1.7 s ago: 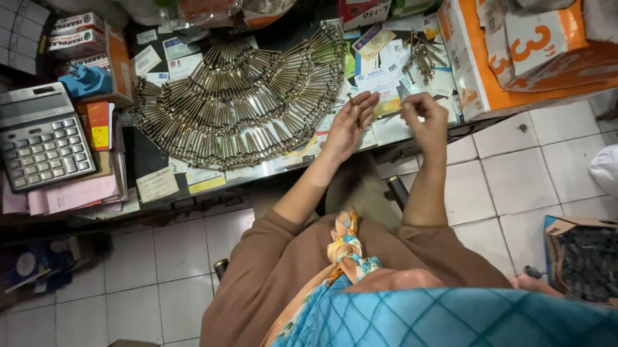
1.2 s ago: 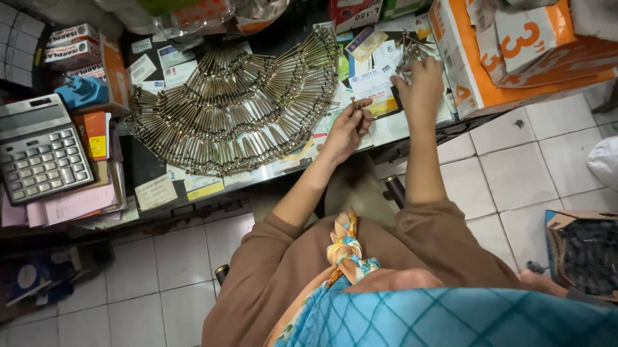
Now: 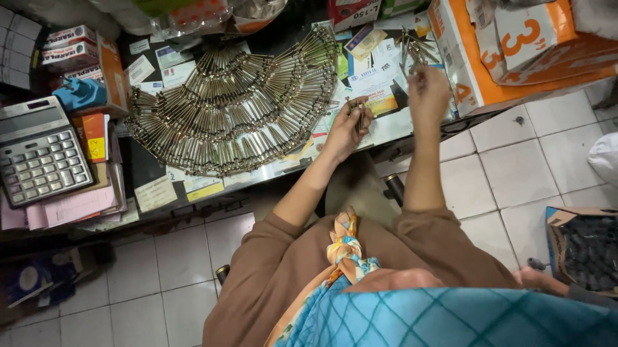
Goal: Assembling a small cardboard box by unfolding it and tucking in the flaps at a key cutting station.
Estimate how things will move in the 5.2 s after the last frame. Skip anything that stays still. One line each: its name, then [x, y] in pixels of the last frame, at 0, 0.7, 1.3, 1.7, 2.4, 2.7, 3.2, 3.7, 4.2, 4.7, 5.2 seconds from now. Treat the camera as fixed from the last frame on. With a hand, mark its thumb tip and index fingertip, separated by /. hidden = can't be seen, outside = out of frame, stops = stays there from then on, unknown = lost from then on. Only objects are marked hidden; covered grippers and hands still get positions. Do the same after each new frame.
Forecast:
right hand: [412, 76]/[415, 70] [408, 82]/[407, 77] [371, 104]/[368, 98] [434, 71]/[431, 64] [427, 80]/[422, 78] [365, 105]/[365, 100] [423, 60]/[424, 62] [372, 111]/[374, 109] [426, 65]/[432, 59] [405, 78]/[403, 75] [419, 60]/[421, 49]

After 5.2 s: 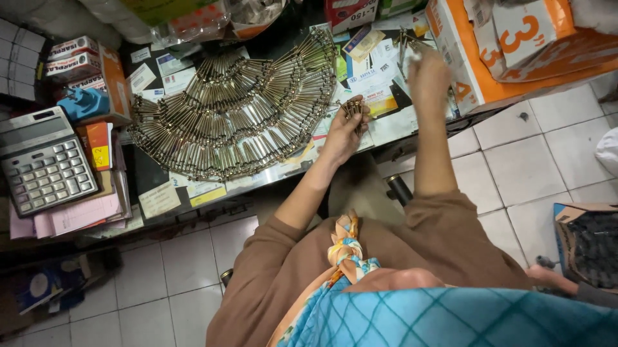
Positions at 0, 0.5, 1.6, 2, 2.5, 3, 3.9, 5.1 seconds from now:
right hand: [415, 62]/[417, 50] [410, 70]/[411, 69] [424, 43]/[423, 39] [363, 117]/[360, 105] [401, 43]/[400, 29] [418, 32]/[413, 15] [407, 55]/[405, 46] [394, 30]/[398, 19]

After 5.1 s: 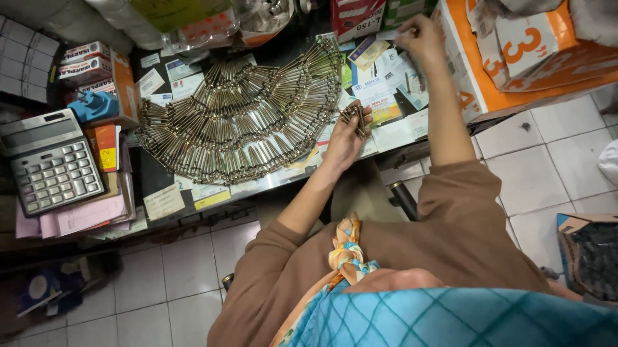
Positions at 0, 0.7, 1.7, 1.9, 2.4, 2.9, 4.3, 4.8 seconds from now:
left hand: [357, 118]/[358, 104] [358, 118]/[358, 102] [358, 117]/[362, 108] [361, 121]/[361, 105] [355, 117]/[359, 103] [358, 118]/[360, 104] [367, 128]/[367, 111] [338, 111]/[366, 106]
right hand: [397, 41]/[402, 31] [414, 58]/[417, 56] [361, 116]/[360, 108] [388, 77]/[386, 73] [356, 133]/[367, 131] [409, 81]/[423, 75] [360, 117]/[361, 108] [355, 124]/[354, 121]

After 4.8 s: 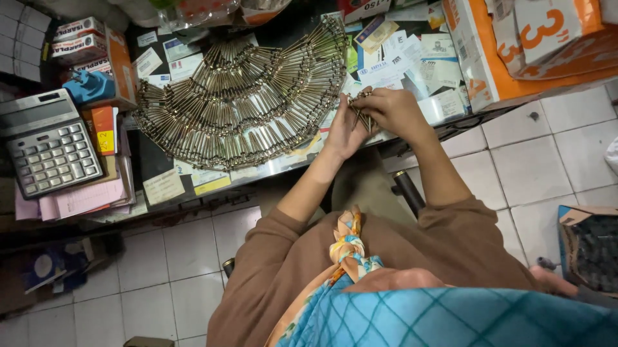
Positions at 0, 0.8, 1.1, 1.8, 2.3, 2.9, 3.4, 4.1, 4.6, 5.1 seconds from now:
bunch of long brass-coloured screws: [361, 108] [365, 105] [366, 107] [366, 107] [364, 107] [364, 109] [369, 108] [379, 108] [378, 106] [367, 132]
left hand: [343, 96]/[373, 91] [369, 108]/[375, 92] [371, 110]/[375, 91] [372, 110]/[377, 97] [375, 112]/[376, 99] [374, 111]/[374, 97] [377, 112]/[378, 110] [382, 118]/[361, 67] [376, 112]/[371, 63] [377, 150]/[361, 96]
right hand: [361, 110]/[360, 107] [375, 90]/[373, 85] [376, 101]/[373, 91] [375, 103]/[377, 97] [372, 103]/[377, 99] [364, 95]/[371, 94] [360, 95]/[357, 98] [360, 123]/[372, 101] [360, 112]/[370, 98] [348, 153]/[355, 122]

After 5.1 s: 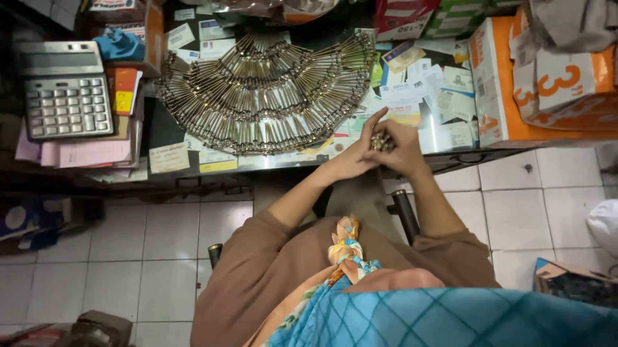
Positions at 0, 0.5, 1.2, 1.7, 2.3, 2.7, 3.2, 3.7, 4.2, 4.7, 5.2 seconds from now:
bunch of long brass-coloured screws: [381, 142] [322, 170] [295, 186] [290, 196] [283, 207] [288, 202] [293, 201] [297, 198] [305, 196] [311, 184] [292, 177]
left hand: [388, 159]/[383, 106] [324, 180]/[315, 141] [304, 207]/[294, 158] [307, 218]/[287, 159] [298, 221]/[286, 170] [290, 217]/[290, 187] [295, 216]/[292, 227] [300, 209]/[297, 220] [307, 200]/[306, 212] [309, 192]/[304, 203] [294, 186]/[302, 192]
right hand: [359, 158]/[371, 130] [317, 187]/[318, 168] [276, 195]/[283, 188] [274, 203]/[282, 194] [263, 209]/[273, 210] [270, 206]/[278, 206] [274, 203]/[282, 203] [278, 198]/[287, 199] [293, 205]/[301, 194] [306, 155]/[310, 173] [333, 153]/[326, 139]

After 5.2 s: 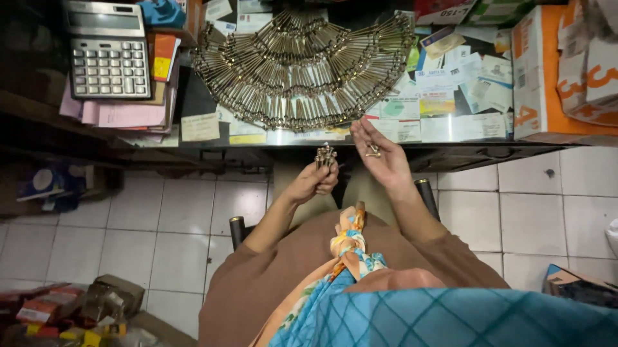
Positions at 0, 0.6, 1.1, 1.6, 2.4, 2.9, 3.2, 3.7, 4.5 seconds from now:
bunch of long brass-coloured screws: [325, 157] [309, 154] [311, 141] [407, 128] [403, 120] [407, 110] [380, 108] [368, 43] outside
left hand: [328, 167]/[334, 173] [313, 162]/[320, 167] [320, 145]/[326, 155] [404, 137]/[407, 122] [414, 121]/[400, 120] [418, 112]/[410, 106] [392, 113]/[388, 98] [381, 42]/[380, 51] outside
right hand: [369, 137]/[362, 122] [394, 123]/[395, 147] [412, 104]/[406, 127] [435, 83]/[431, 106] [408, 83]/[417, 96] [406, 81]/[413, 93] [409, 77]/[411, 95] outside outside

